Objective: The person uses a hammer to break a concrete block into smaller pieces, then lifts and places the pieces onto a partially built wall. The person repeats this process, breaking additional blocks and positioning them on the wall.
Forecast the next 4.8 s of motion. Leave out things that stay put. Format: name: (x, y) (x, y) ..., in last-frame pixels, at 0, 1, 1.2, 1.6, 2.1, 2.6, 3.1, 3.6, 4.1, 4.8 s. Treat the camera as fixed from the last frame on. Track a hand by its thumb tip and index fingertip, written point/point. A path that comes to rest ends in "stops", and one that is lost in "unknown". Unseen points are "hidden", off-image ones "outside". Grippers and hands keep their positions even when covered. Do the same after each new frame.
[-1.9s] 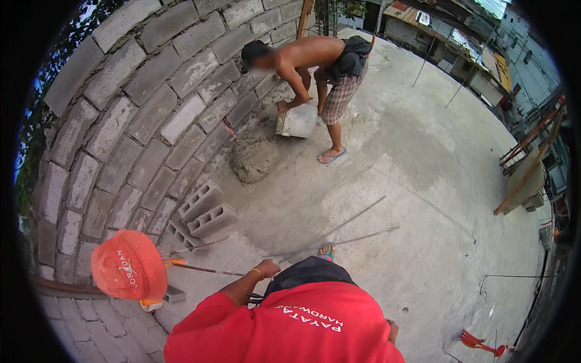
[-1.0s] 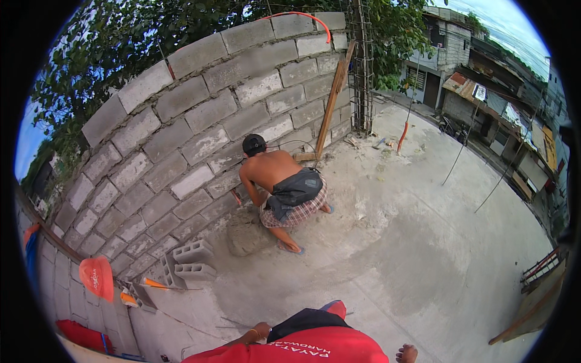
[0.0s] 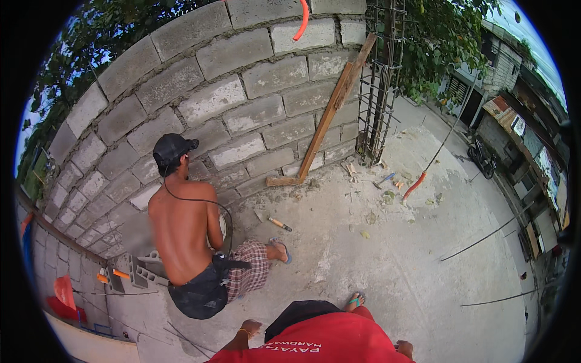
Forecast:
claw hammer with blue handle: (385, 181) (385, 181) (385, 181) (371, 180) (367, 188) (341, 185) (277, 213) (167, 271) (168, 286) (114, 324)
left hand: (261, 320)/(259, 323) (326, 214)/(325, 217) (357, 225)/(354, 230) (398, 282)/(395, 288) (394, 269)/(396, 274) (390, 294)/(391, 295) (326, 350)/(329, 348) (268, 354)/(272, 354) outside outside
right hand: (394, 341)/(393, 342) (411, 183)/(412, 186) (400, 170)/(401, 172) (374, 176)/(372, 175) (367, 185)/(368, 184) (346, 186)/(350, 182) (281, 212)/(286, 209) (172, 268)/(176, 265) (166, 288)/(170, 287) (111, 323)/(113, 323)

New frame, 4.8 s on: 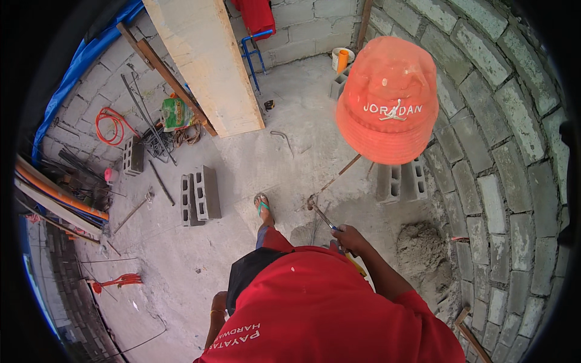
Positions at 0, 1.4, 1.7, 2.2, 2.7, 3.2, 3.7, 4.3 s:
claw hammer with blue handle: (328, 222) (340, 159) (347, 148) (385, 136) (371, 135) (358, 142) (354, 144) (358, 137)
gray hollow concrete block: (389, 137) (389, 137) (389, 137) (389, 137) (389, 137) (389, 137) (387, 136) (371, 126)
left hand: (233, 294)/(232, 295) (324, 49)/(323, 52) (358, 46)/(357, 49) (385, 51)/(384, 54) (397, 73)/(395, 75) (386, 127)/(382, 125) (384, 136)/(378, 132) (363, 124)/(366, 119)
right hand: (332, 231)/(336, 237) (339, 143)/(333, 146) (350, 127)/(344, 127) (387, 120)/(382, 119) (378, 121)/(374, 117) (363, 136)/(359, 133) (358, 141)/(355, 137) (362, 136)/(358, 131)

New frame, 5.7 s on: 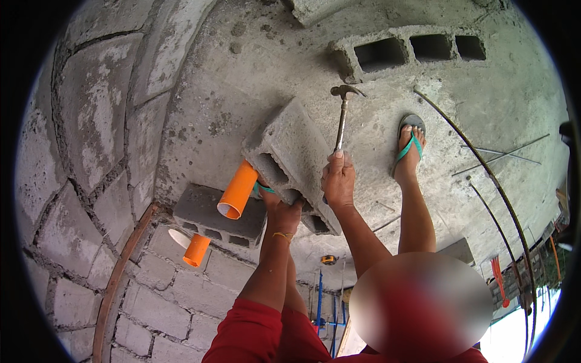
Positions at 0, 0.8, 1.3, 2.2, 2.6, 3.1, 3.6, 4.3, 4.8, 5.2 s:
claw hammer with blue handle: (340, 136) (332, 139) (338, 136) (323, 151) (338, 137) (334, 141) (326, 147) (324, 141) (339, 139) (315, 148)
right hand: (329, 149)/(325, 161) (331, 147)/(328, 158) (328, 147)/(325, 160) (325, 157)/(323, 171) (329, 150)/(325, 164) (327, 153)/(325, 169) (327, 155)/(322, 172) (323, 147)/(321, 166) stops

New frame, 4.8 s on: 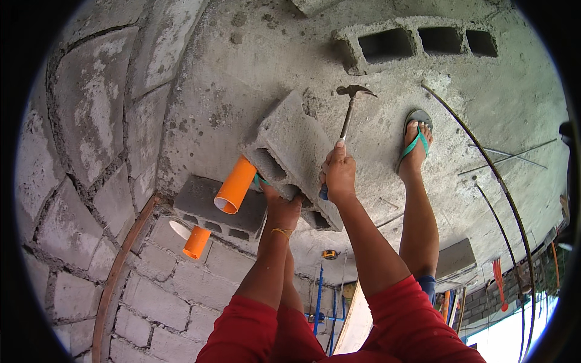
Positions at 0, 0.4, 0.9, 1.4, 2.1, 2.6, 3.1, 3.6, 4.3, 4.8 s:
claw hammer with blue handle: (344, 132) (319, 142) (340, 139) (336, 131) (324, 141) (366, 159) (367, 138) (352, 164) stops
gray hollow concrete block: (291, 162) (294, 162) (290, 161) (292, 162) (293, 165) (315, 159) (316, 157) (313, 175) (316, 234) (309, 233)
gray hollow concrete block: (415, 44) (415, 44) (415, 44) (415, 44) (415, 44) (415, 44) (415, 44) (415, 44) (412, 57) (348, 108)
left hand: (304, 194)/(274, 171) (305, 192)/(273, 171) (304, 195)/(274, 173) (304, 195)/(275, 173) (308, 191)/(289, 175) (315, 187)/(305, 183) (317, 184)/(305, 180) (315, 200)/(307, 198) (319, 263)/(313, 260) (311, 261)/(305, 257)
right hand: (328, 143)/(322, 161) (322, 142)/(321, 163) (331, 143)/(325, 162) (328, 140)/(325, 161) (328, 141)/(324, 160) (374, 157)/(374, 177) (376, 164)/(384, 153) (396, 161)/(397, 158) (352, 89)/(374, 84) (292, 82)/(316, 60)

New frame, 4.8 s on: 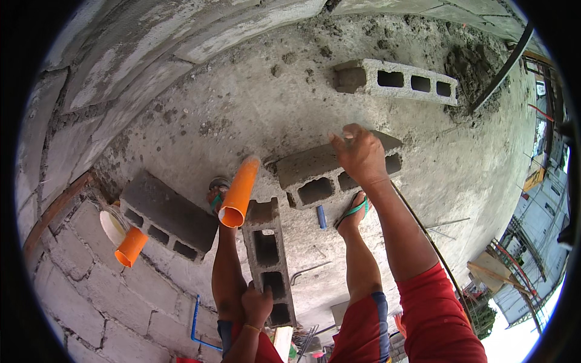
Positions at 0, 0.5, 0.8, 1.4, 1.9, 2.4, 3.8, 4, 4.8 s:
gray hollow concrete block: (269, 261) (271, 262) (268, 267) (291, 298) hidden hidden hidden hidden hidden
gray hollow concrete block: (338, 170) (350, 166) (350, 166) (350, 166) (350, 166) (350, 166) (350, 166) (350, 166) hidden
light gray hollow concrete block: (398, 81) (391, 92) (348, 105) (371, 98) stops
left hand: (269, 287)/(261, 283) (267, 286)/(259, 282) (267, 293)/(257, 292) (296, 346)/(285, 343) unknown
right hand: (332, 141)/(348, 133) (348, 100)/(364, 99) (286, 143)/(299, 135) (328, 240)/(297, 240) unknown

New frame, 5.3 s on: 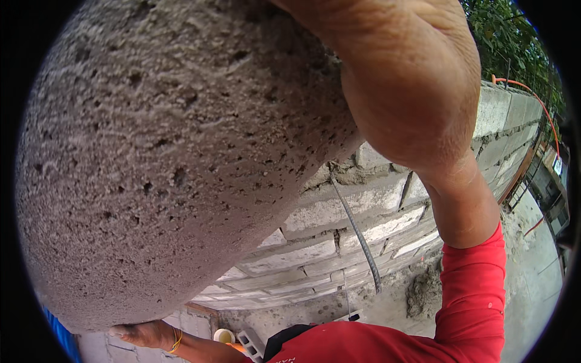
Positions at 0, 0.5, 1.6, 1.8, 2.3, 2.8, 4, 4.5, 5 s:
gray hollow concrete block: (172, 163) (229, 223) (231, 134) (239, 131) (244, 133) (252, 140) (255, 148) (255, 147) (261, 147)
left hand: (110, 332)/(98, 306) (148, 288)/(138, 275) (168, 170)/(155, 160) (177, 168)/(161, 159) (187, 173)/(167, 163) (184, 177)/(168, 164) (188, 183)/(167, 170) (181, 178)/(167, 167) (178, 179)/(163, 168)
right hand: (309, 41)/(307, 22) (290, 148)/(301, 148) (299, 86)/(325, 69) (310, 88)/(332, 75) (325, 95)/(348, 85) (330, 104)/(348, 85) (333, 77)/(344, 75) (344, 80)/(341, 80) (341, 84)/(340, 82)

